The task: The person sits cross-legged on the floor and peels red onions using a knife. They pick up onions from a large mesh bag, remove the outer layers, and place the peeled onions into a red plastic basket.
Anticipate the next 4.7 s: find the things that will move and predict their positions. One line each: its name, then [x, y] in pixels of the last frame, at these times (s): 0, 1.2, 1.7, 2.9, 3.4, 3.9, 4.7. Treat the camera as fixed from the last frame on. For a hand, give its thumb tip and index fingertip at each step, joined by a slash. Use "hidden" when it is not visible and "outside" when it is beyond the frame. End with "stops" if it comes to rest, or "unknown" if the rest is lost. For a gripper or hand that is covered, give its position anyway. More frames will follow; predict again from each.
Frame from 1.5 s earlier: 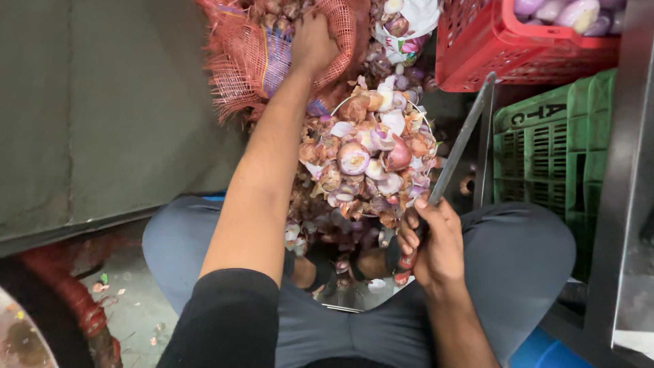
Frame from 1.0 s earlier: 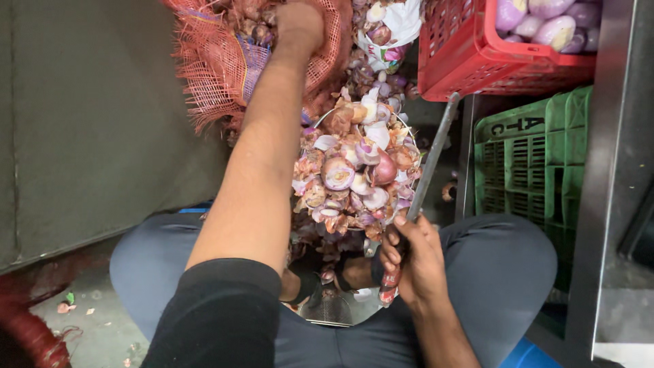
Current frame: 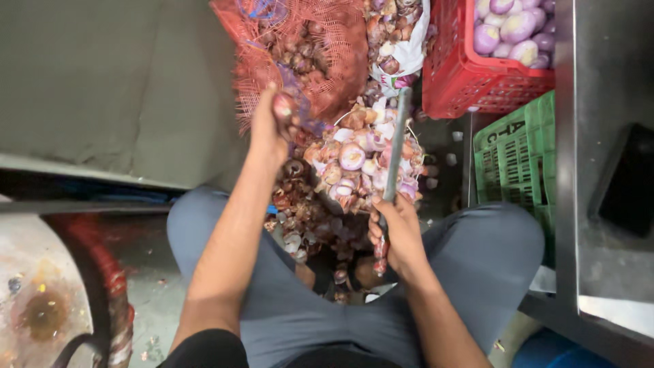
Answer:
long knife with red handle: [391, 179] [352, 191] [354, 201] [353, 198] [354, 194] [347, 202] [352, 198]
small red onion: [285, 105] [343, 193] [353, 213] [330, 193] [339, 202] [337, 195] [348, 209]
left hand: [271, 85]/[283, 95] [327, 174]/[343, 184] [342, 186]/[366, 199] [318, 168]/[335, 175] [323, 172]/[344, 185] [319, 171]/[343, 179] [337, 185]/[351, 190]
right hand: [376, 200]/[377, 204] [356, 213]/[350, 230] [352, 224]/[353, 237] [358, 215]/[352, 232] [360, 212]/[352, 230] [351, 224]/[349, 238] [350, 220]/[353, 241]

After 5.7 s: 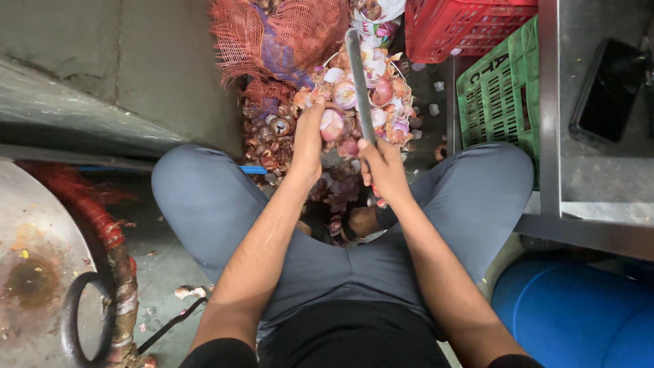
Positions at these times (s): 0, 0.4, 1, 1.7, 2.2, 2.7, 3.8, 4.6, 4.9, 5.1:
long knife with red handle: [365, 116] [358, 115] [342, 135] [330, 152] [360, 117] [336, 144] [335, 145] [378, 121] [425, 127] [448, 105]
small red onion: [331, 125] [349, 142] [348, 135] [337, 124] [346, 139] [340, 129] [349, 128] [311, 98] [375, 50] outside
left hand: [320, 101]/[339, 114] [339, 114]/[354, 132] [335, 116]/[350, 129] [325, 103]/[335, 115] [341, 118]/[354, 123] [331, 114]/[336, 125] [346, 107]/[333, 125] [293, 86]/[303, 102] [364, 34]/[370, 54] outside
right hand: [362, 140]/[361, 158] [356, 143]/[359, 155] [343, 153]/[352, 150] [333, 169]/[343, 169] [358, 145]/[359, 159] [341, 162]/[349, 166] [333, 168]/[338, 151] [360, 146]/[359, 143] [404, 131]/[400, 130] [425, 121]/[418, 122]

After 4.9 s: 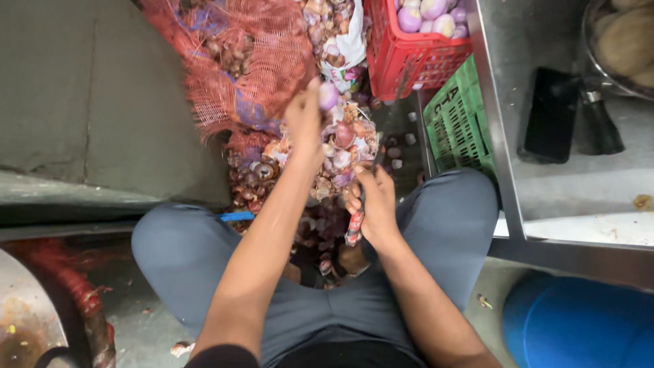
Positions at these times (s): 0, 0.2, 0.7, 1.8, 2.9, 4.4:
long knife with red handle: [378, 164] [398, 141] [372, 151] [355, 141] [353, 146] [314, 168]
small red onion: [327, 96] [396, 12] hidden hidden hidden hidden
left hand: [313, 84]/[323, 99] [385, 5]/[391, 16] [327, 47]/[325, 47] [289, 71]/[282, 53] [284, 80]/[272, 68] [239, 106]/[261, 112]
right hand: [358, 170]/[356, 169] [378, 158]/[373, 159] [371, 155]/[368, 158] [344, 158]/[342, 160] [341, 165]/[341, 169] [317, 183]/[314, 193]

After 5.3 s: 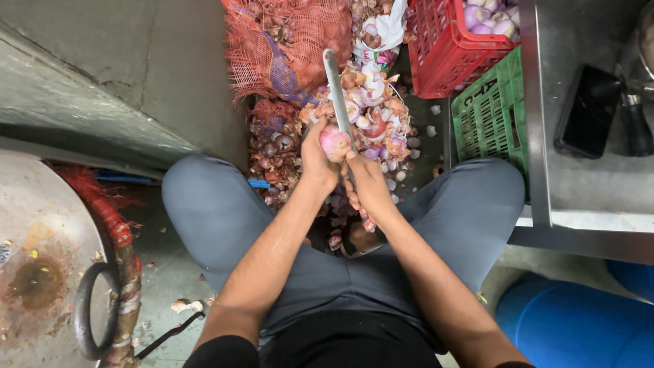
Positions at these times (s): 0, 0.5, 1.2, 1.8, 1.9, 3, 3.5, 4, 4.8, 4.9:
long knife with red handle: [346, 135] [348, 140] [317, 177] [352, 138] [349, 144] [358, 138] [337, 138] [337, 134] [350, 135] [351, 135]
large red onion: [335, 143] [344, 152] [326, 147] [327, 138] [328, 141] [339, 152] [316, 155] [325, 150] [326, 138] [326, 137]
left hand: [322, 122]/[344, 131] [334, 129]/[352, 134] [308, 120]/[329, 131] [316, 118]/[327, 118] [318, 120]/[328, 122] [338, 132]/[345, 133] [337, 116]/[353, 121] [326, 115]/[340, 119] [331, 108]/[343, 110] [334, 106]/[346, 108]
right hand: [352, 154]/[345, 174] [350, 162]/[358, 189] [326, 195]/[342, 199] [356, 159]/[351, 175] [354, 159]/[349, 179] [349, 156]/[354, 193] [337, 161]/[332, 143] [347, 161]/[349, 194] [329, 183]/[330, 188] [327, 178]/[328, 183]

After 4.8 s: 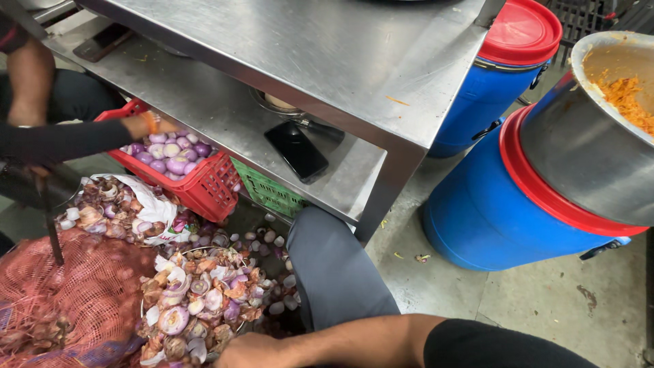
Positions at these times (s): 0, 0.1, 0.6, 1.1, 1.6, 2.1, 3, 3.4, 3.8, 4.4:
long knife with red handle: [184, 339] [186, 336] [194, 325] [187, 323] [181, 351] [184, 333] outside [179, 331] [182, 336] [184, 319]
large red onion: [171, 363] [170, 362] [164, 358] [192, 347] [202, 349] [191, 359] [182, 357] [204, 353] [203, 349] [197, 342]
left hand: [147, 342]/[162, 326] [147, 338]/[162, 321] [149, 343]/[161, 325] [152, 352]/[183, 331] [166, 348]/[188, 330] [141, 362]/[180, 336] [147, 362]/[168, 345] [167, 350]/[181, 338] [167, 353]/[188, 335] [183, 338]/[185, 330]
right hand: outside outside [214, 341]/[219, 337] [206, 336]/[220, 343] [195, 365]/[204, 355] [201, 346]/[221, 347] outside [201, 353]/[216, 348] [198, 358]/[214, 351] [199, 365]/[199, 330]

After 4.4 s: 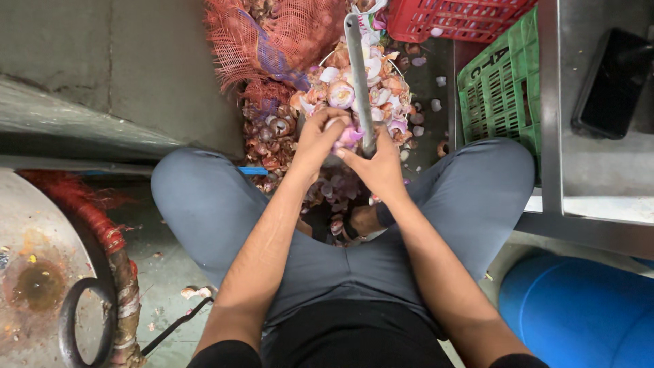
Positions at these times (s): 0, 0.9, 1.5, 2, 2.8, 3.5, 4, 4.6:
long knife with red handle: [364, 110] [357, 117] [352, 121] [408, 95] [470, 69] [484, 62] [476, 62] [495, 37]
large red onion: [344, 134] [344, 141] [351, 140] [327, 107] [230, 62] hidden hidden outside
left hand: [342, 120]/[345, 116] [344, 128]/[347, 123] [340, 109]/[344, 107] [309, 85]/[317, 85] [213, 39]/[218, 45] [287, 141]/[279, 141] [277, 135]/[268, 132] outside
right hand: [340, 151]/[360, 130] [338, 162]/[355, 144] [348, 169]/[357, 155] [412, 164]/[409, 143] [454, 104]/[466, 70] [471, 100]/[482, 73] [469, 105]/[467, 79] [474, 85]/[476, 78]

